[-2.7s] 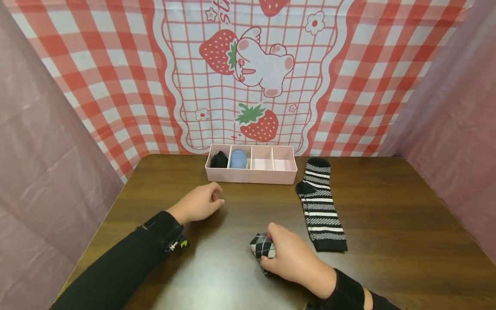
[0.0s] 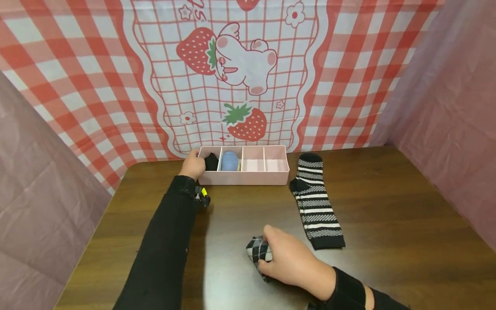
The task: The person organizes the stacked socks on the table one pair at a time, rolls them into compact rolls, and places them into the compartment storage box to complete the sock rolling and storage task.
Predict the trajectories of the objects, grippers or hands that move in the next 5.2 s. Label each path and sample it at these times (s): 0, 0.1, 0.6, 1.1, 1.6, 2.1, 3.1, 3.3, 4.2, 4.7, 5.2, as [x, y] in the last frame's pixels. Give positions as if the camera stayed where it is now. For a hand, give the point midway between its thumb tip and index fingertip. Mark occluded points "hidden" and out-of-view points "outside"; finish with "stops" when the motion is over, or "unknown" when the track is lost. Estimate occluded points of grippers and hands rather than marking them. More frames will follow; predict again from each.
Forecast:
rolled black and gray argyle socks: [260, 252] [259, 252] [259, 252] [256, 239] [254, 165] [247, 144] hidden hidden hidden [252, 162] [252, 162]
left hand: [205, 154] [204, 154] [205, 155] [205, 155] [205, 156] [205, 156] [206, 155] [205, 155] [206, 156] [217, 147] [283, 192]
right hand: [266, 253] [266, 253] [265, 251] [262, 234] [261, 165] [253, 139] [250, 164] [249, 163] [252, 162] [254, 170] [284, 192]

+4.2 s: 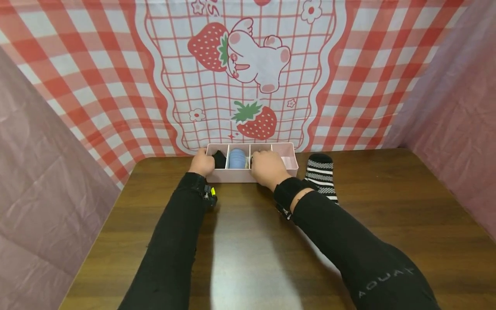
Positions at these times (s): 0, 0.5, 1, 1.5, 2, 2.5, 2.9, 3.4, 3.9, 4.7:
black and white striped socks: [324, 187] [324, 187] [324, 187] [321, 207] [322, 207] [322, 207] [319, 210] [316, 215] [313, 219] [303, 225]
left hand: [214, 153] [226, 146] [293, 194] [325, 236] [328, 245] [324, 240] [320, 243] [317, 250] [312, 255] [300, 262]
right hand: [261, 161] [263, 169] [293, 194] [320, 190] [321, 193] [320, 193] [318, 195] [314, 199] [311, 202] [300, 209]

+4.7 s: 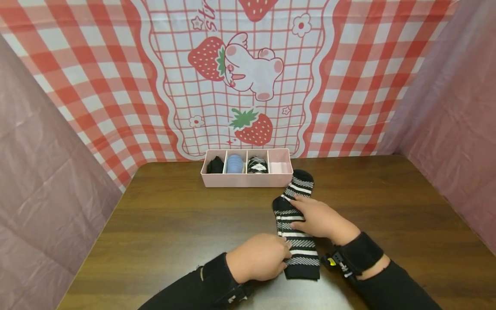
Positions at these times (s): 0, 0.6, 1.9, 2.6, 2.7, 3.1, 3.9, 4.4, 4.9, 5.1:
black and white striped socks: [292, 224] [281, 231] [261, 236] [254, 236] [253, 235] [249, 237] [256, 237] stops
left hand: [292, 262] [283, 273] [267, 283] [260, 282] [260, 282] [259, 285] [262, 287] [266, 288] [267, 283] [267, 277]
right hand: [294, 211] [285, 219] [266, 224] [260, 223] [260, 224] [263, 249] [277, 285] [276, 279] [273, 275] [273, 273]

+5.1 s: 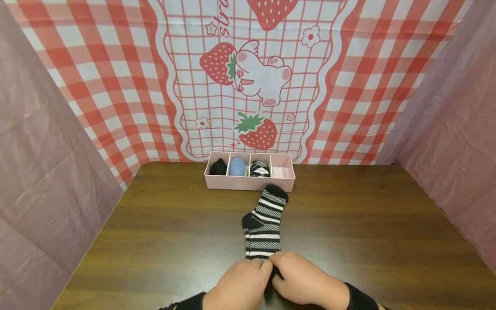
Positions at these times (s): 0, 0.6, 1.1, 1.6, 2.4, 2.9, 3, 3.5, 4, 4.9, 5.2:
left hand: [269, 279] [260, 281] [262, 274] [257, 266] [259, 267] [261, 273] [261, 272] [266, 273] [263, 271] [262, 263] [261, 262]
right hand: [275, 275] [276, 276] [272, 268] [272, 277] [272, 269] [271, 263] [272, 263] [275, 263] [274, 263] [271, 268] [270, 269]

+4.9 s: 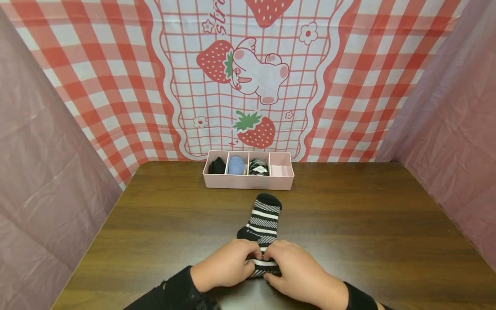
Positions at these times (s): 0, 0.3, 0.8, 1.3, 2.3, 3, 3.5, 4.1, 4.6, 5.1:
black and white striped socks: [261, 238] [261, 240] [263, 241] [263, 243] [262, 245] [263, 244] [264, 244] [264, 243] [262, 248] [264, 247]
left hand: [261, 262] [260, 261] [264, 264] [263, 268] [261, 261] [264, 264] [263, 261] [264, 254] [261, 250] [263, 254]
right hand: [270, 267] [268, 268] [267, 265] [267, 264] [268, 269] [267, 262] [267, 258] [270, 252] [269, 261] [270, 258]

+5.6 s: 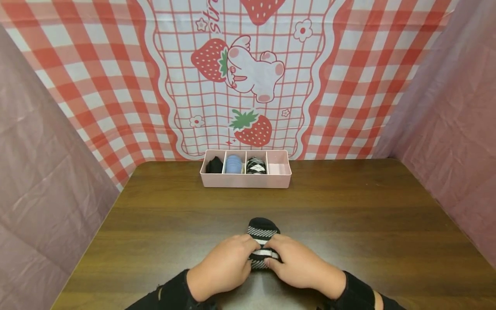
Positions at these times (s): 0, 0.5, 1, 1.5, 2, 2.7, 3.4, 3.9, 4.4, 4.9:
black and white striped socks: [262, 247] [261, 249] [259, 254] [259, 255] [261, 258] [260, 258] [258, 258] [260, 260] [262, 258] [261, 255]
left hand: [259, 255] [260, 250] [260, 247] [259, 247] [263, 261] [262, 256] [259, 244] [259, 246] [264, 255] [263, 256]

